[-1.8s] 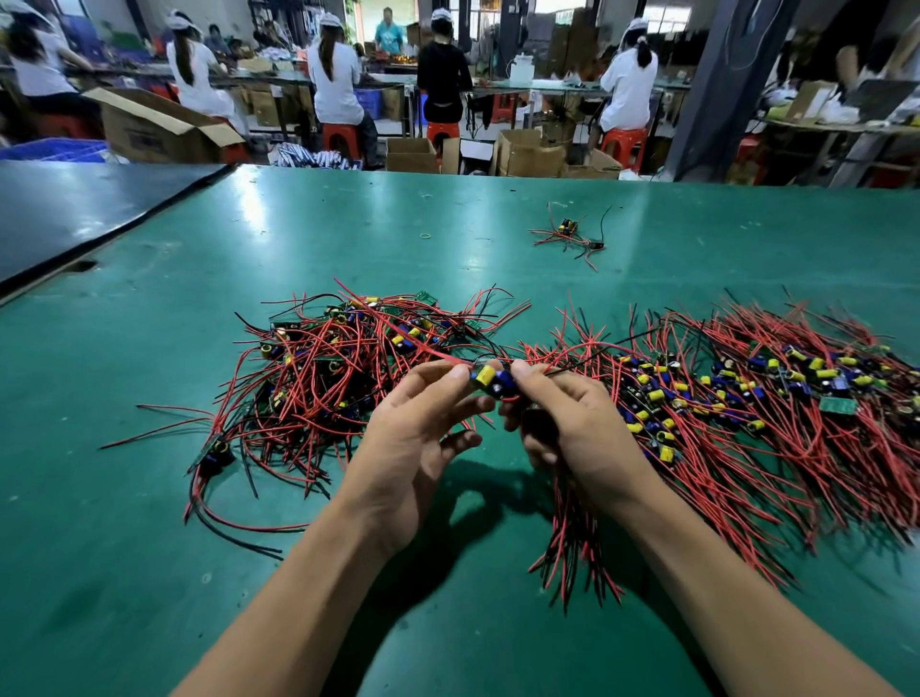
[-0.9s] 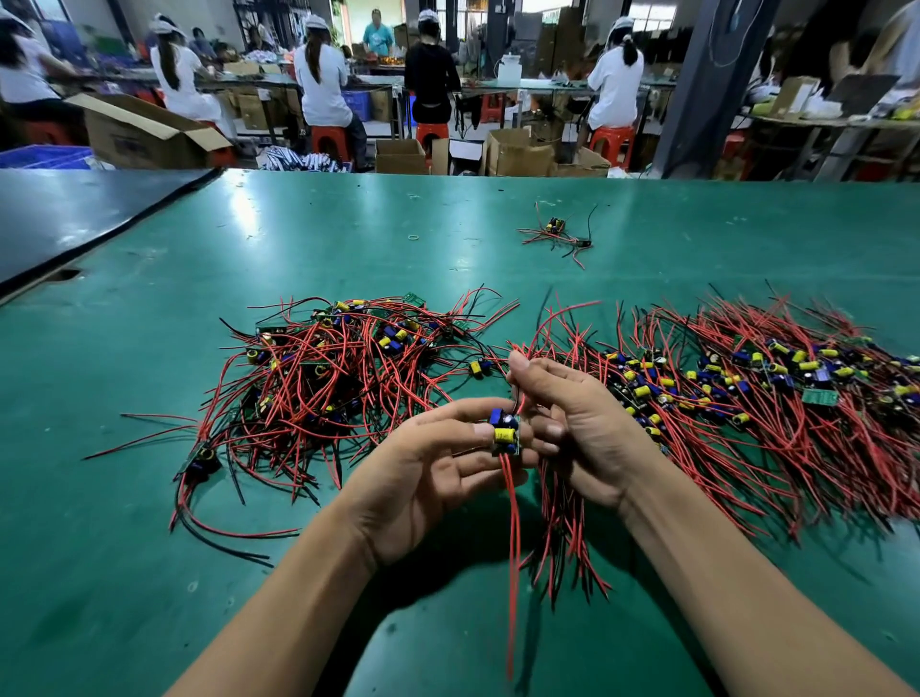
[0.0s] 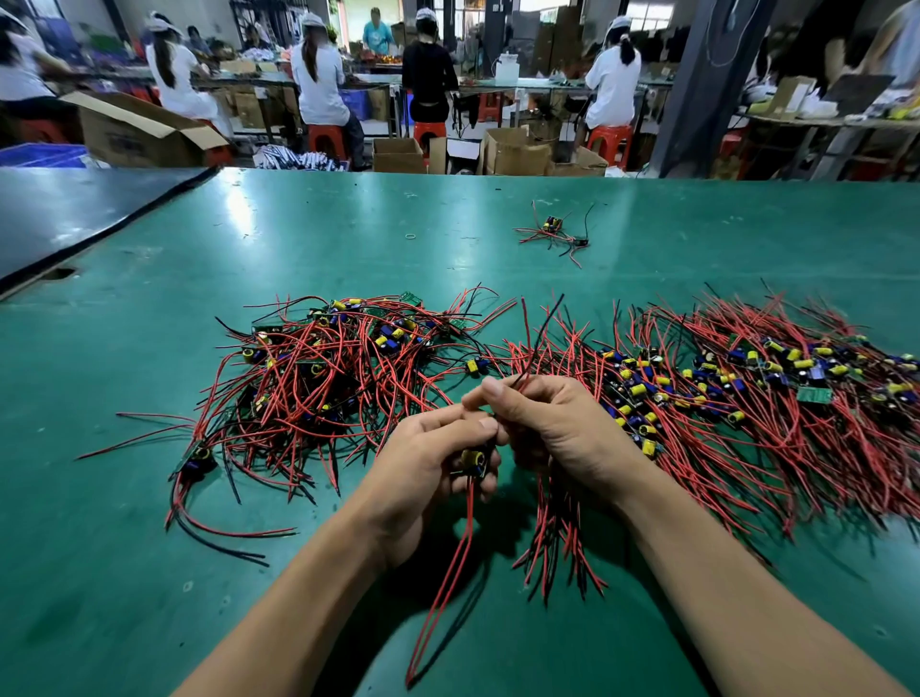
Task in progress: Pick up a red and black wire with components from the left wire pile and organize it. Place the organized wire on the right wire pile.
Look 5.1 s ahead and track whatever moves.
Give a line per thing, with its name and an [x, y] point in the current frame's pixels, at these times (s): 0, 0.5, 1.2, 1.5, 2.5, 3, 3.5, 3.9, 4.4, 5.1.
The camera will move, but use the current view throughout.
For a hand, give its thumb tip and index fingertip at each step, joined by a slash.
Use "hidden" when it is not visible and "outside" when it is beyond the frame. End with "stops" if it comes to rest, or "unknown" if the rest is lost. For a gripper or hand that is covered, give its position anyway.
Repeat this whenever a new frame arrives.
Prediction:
red and black wire with small circuit board: [471, 461] [482, 470] [478, 485] [478, 486] [467, 466] [483, 477] [473, 476] [478, 478] [479, 479] [512, 392]
left hand: [500, 425]/[512, 432] [508, 444]/[513, 459] [514, 436]/[524, 457] [521, 440]/[530, 459] [499, 417]/[516, 431] [509, 430]/[521, 451] [498, 427]/[508, 447] [512, 432]/[522, 457] [512, 438]/[519, 463] [441, 375]/[478, 385]
right hand: [484, 385]/[465, 409] [515, 347]/[493, 389] [504, 363]/[487, 385] [527, 344]/[516, 385] [492, 365]/[505, 404] [513, 353]/[531, 413] [475, 395]/[464, 415] [521, 345]/[492, 392] [547, 337]/[520, 386] [494, 395]/[501, 391]

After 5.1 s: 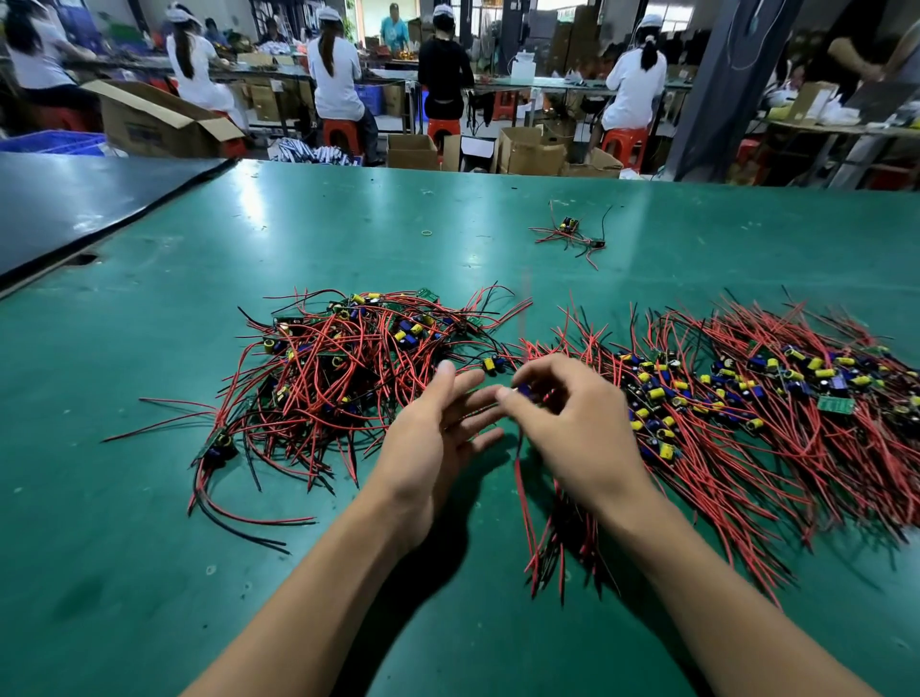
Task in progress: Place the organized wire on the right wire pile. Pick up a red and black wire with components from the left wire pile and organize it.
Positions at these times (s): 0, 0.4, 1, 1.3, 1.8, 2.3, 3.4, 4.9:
red and black wire with small circuit board: [494, 364] [494, 364] [501, 304] [515, 317] [499, 411] [511, 435] [499, 460] [479, 481]
left hand: [459, 371]/[495, 382] [484, 412]/[499, 423] [482, 413]/[496, 424] [465, 395]/[478, 406] [500, 382]/[520, 400] [518, 425]/[534, 426] [520, 436]/[530, 457] [527, 433]/[529, 449]
right hand: [511, 393]/[518, 389] [495, 375]/[498, 370] [490, 300]/[498, 288] [515, 303]/[500, 308] [503, 388]/[485, 400] [508, 381]/[502, 402] [547, 353]/[528, 396] [559, 362]/[519, 368]

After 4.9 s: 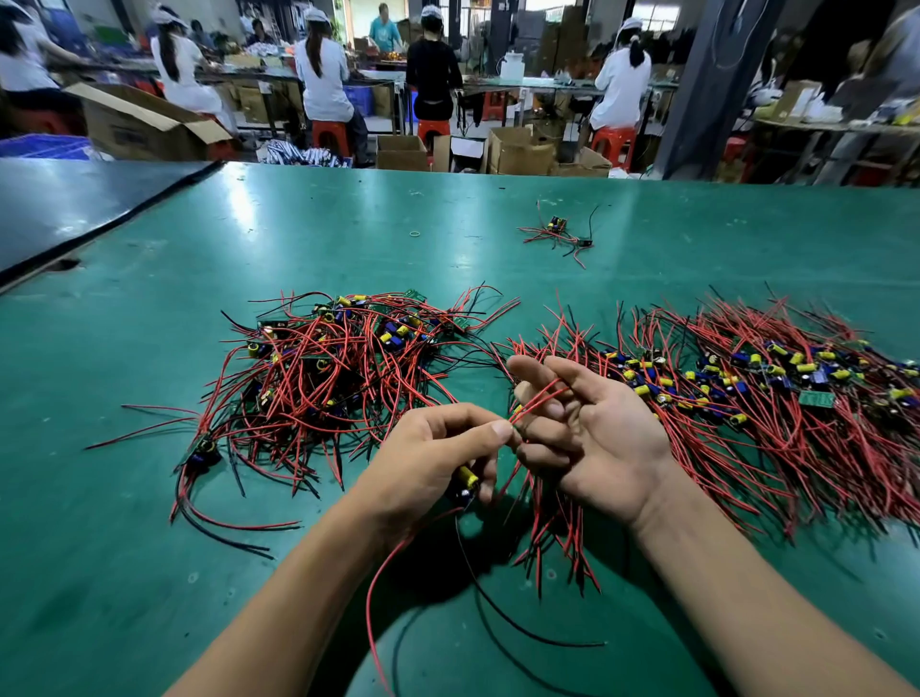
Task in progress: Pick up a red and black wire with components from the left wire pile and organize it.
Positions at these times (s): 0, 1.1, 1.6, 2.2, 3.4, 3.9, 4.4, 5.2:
red and black wire with small circuit board: [466, 481] [460, 473] [457, 477] [460, 456] [471, 484] [470, 482] [465, 481] [473, 423]
left hand: [512, 432]/[515, 449] [504, 419]/[509, 439] [497, 425]/[504, 447] [479, 396]/[492, 403] [510, 428]/[520, 446] [508, 430]/[513, 446] [503, 432]/[506, 449] [441, 372]/[450, 378]
right hand: [545, 361]/[504, 367] [526, 351]/[507, 375] [533, 355]/[536, 394] [501, 370]/[474, 388] [535, 354]/[515, 379] [540, 352]/[520, 386] [550, 348]/[525, 384] [500, 400]/[492, 401]

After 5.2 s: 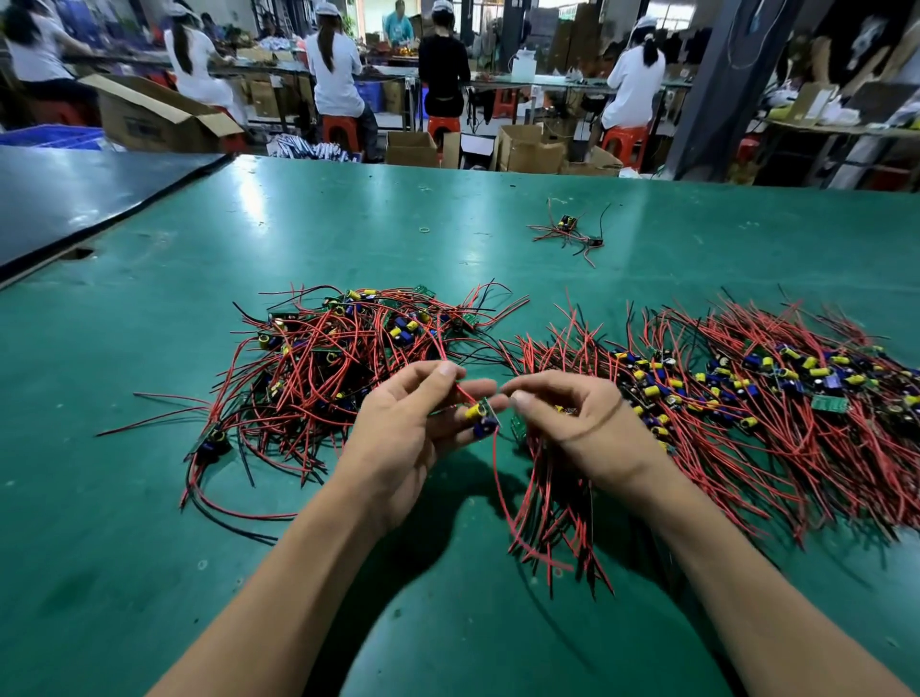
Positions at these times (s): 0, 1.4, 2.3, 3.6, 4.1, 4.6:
red and black wire with small circuit board: [482, 418] [514, 431] [494, 457] [493, 474] [497, 469] [489, 421]
left hand: [451, 367]/[460, 373] [527, 413]/[525, 405] [510, 426]/[517, 432] [524, 440]/[522, 449] [525, 437]/[525, 448] [468, 376]/[487, 399]
right hand: [508, 396]/[501, 397] [505, 383]/[500, 382] [505, 376]/[487, 398] [541, 366]/[534, 380] [577, 337]/[551, 371] [538, 354]/[530, 364]

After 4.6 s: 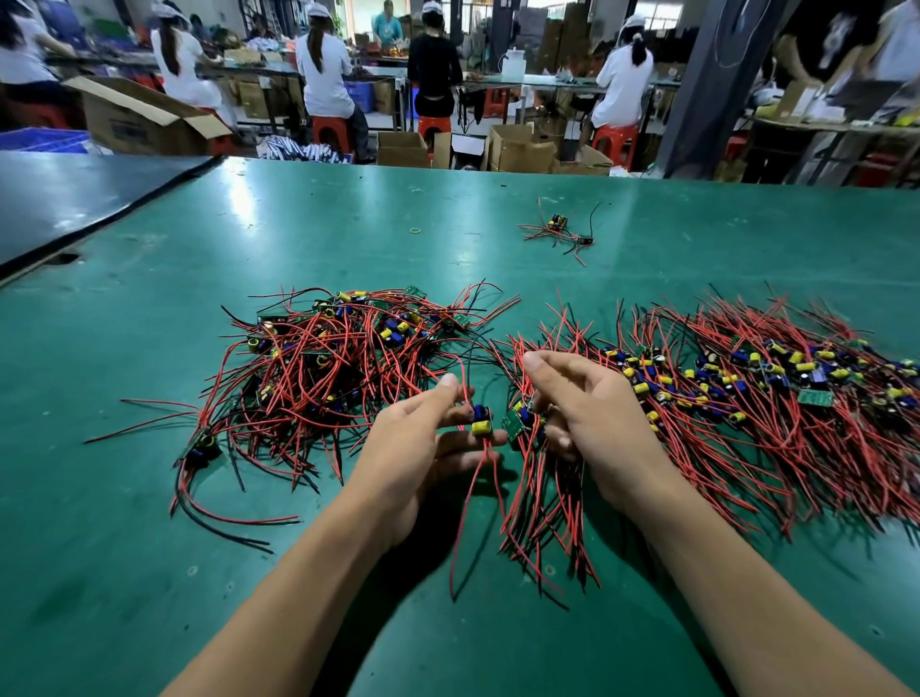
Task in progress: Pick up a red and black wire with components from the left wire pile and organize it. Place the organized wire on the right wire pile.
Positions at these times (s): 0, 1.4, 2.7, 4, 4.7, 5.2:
red and black wire with small circuit board: [482, 423] [556, 404] hidden hidden hidden hidden
pile of aligned red and black wires: [730, 401] [730, 401] [770, 406] [795, 410] [786, 406] [794, 407]
left hand: [459, 377]/[480, 400] [478, 410]/[493, 423] [470, 414]/[486, 426] [478, 422]/[492, 433] stops
right hand: [529, 355]/[522, 364] [510, 379]/[530, 412] [539, 397]/[605, 333] [615, 407]/[648, 356] [667, 373]/[697, 336] [638, 387]/[676, 348]

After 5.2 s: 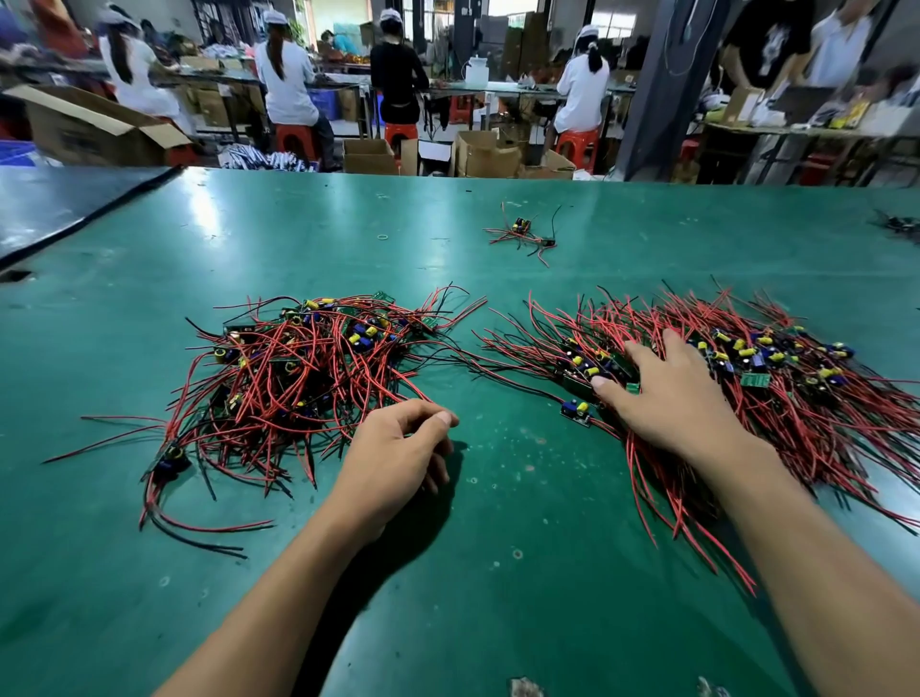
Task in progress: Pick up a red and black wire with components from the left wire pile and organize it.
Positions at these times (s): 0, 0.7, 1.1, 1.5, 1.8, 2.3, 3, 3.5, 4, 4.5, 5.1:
red and black wire with small circuit board: hidden hidden [422, 340] [447, 263] [467, 295] [441, 413] [476, 437] [458, 452] [478, 466] [465, 457] [456, 460]
pile of aligned red and black wires: [730, 388] [697, 384] stops
left hand: [443, 417]/[457, 426] [436, 406]/[430, 413] [432, 407]/[428, 412] [432, 406]/[428, 414] [419, 390]/[429, 394] [439, 376]/[451, 411] [480, 413]/[503, 428] [464, 425]/[486, 442] [484, 441]/[502, 458] [474, 425]/[485, 448] [469, 435]/[484, 456]
right hand: [595, 378]/[629, 340] [449, 327]/[443, 314] [415, 330]/[437, 326] [443, 266]/[446, 255] [478, 298]/[462, 306] [442, 409]/[437, 423] [468, 376]/[484, 385] [449, 393]/[435, 412] [533, 338]/[498, 373] [490, 353]/[456, 389] [499, 366]/[489, 406]

